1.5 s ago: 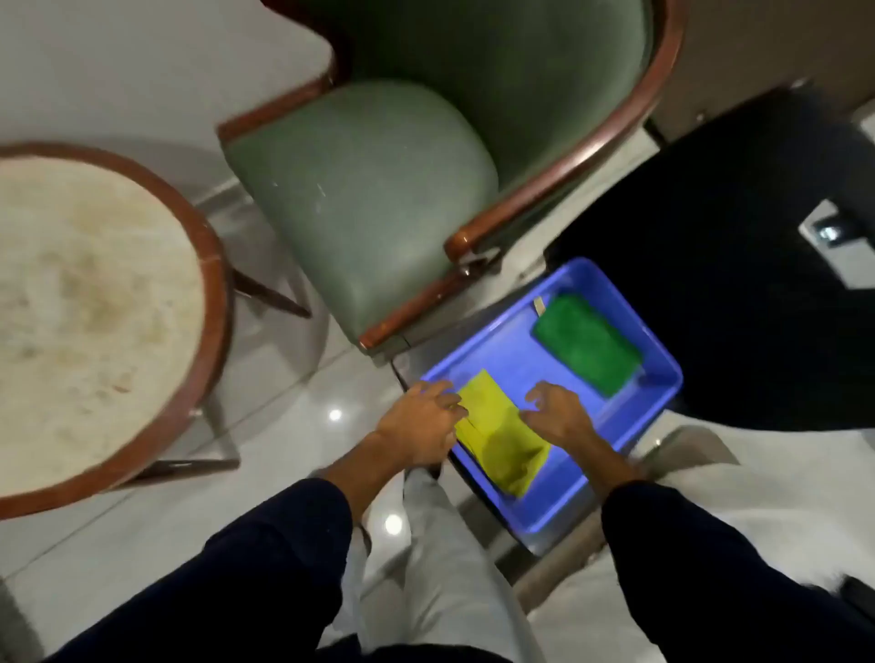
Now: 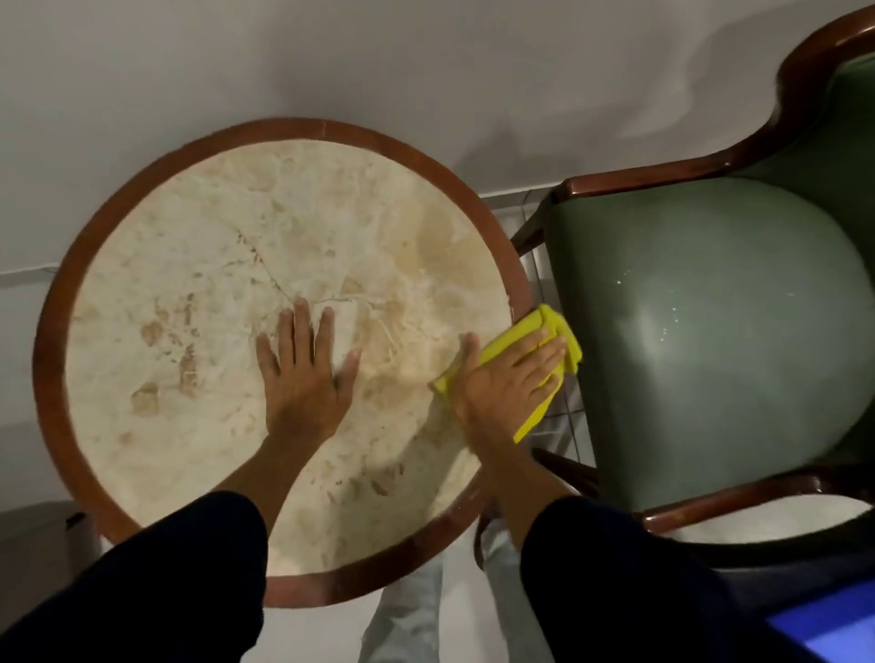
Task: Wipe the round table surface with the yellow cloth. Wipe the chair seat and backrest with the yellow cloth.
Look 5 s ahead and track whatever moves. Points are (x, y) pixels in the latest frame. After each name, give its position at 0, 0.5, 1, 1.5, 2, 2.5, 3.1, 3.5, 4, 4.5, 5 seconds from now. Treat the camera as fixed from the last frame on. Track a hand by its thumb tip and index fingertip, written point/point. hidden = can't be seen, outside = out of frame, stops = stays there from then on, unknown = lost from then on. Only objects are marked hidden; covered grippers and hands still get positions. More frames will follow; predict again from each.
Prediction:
yellow cloth: (517, 369) (417, 243) (551, 379) (750, 362) (586, 267) (729, 255) (660, 400) (705, 433) outside outside outside
left hand: (350, 352)/(320, 315) (339, 350)/(314, 311) (419, 332)/(392, 293) (579, 298)/(560, 252) (575, 285)/(548, 241) (572, 293)/(549, 258) (576, 298)/(547, 270) (690, 414)/(716, 353) outside outside outside
right hand: (468, 330)/(535, 328) (373, 258)/(388, 214) (552, 386)/(560, 344) (706, 345)/(740, 325) (563, 321)/(559, 287) (691, 268)/(698, 238) (640, 445)/(626, 403) (720, 453)/(751, 430) outside outside outside

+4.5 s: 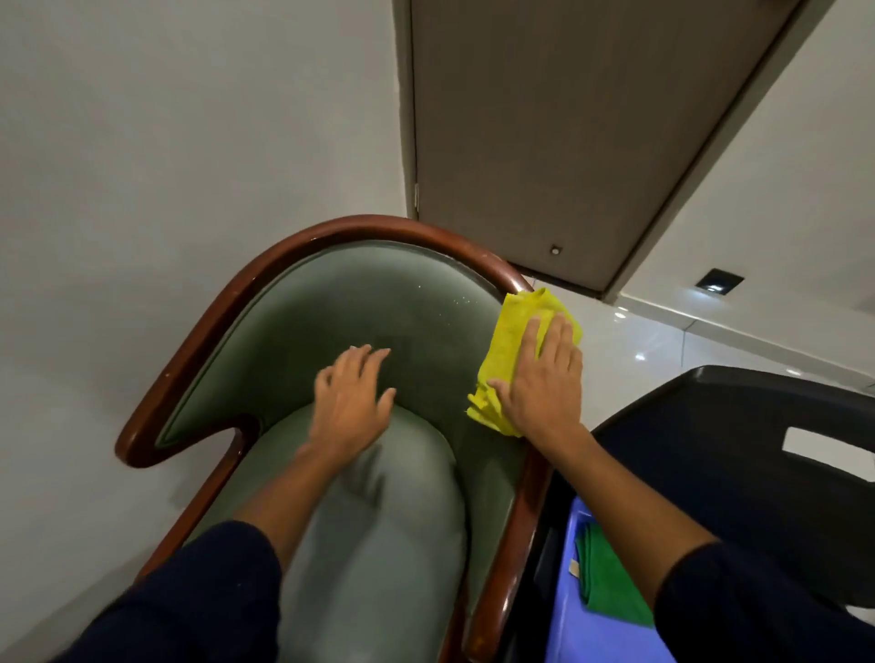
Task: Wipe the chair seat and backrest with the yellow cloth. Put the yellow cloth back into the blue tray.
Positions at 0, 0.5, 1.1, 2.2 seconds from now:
yellow cloth: (521, 360) (430, 255) (424, 314) (614, 649)
left hand: (393, 386)/(379, 344) (269, 353)/(219, 293) (264, 362)/(215, 296) outside/(588, 599)
right hand: (489, 378)/(537, 321) (412, 249)/(432, 213) (438, 328)/(417, 299) (703, 640)/(660, 647)

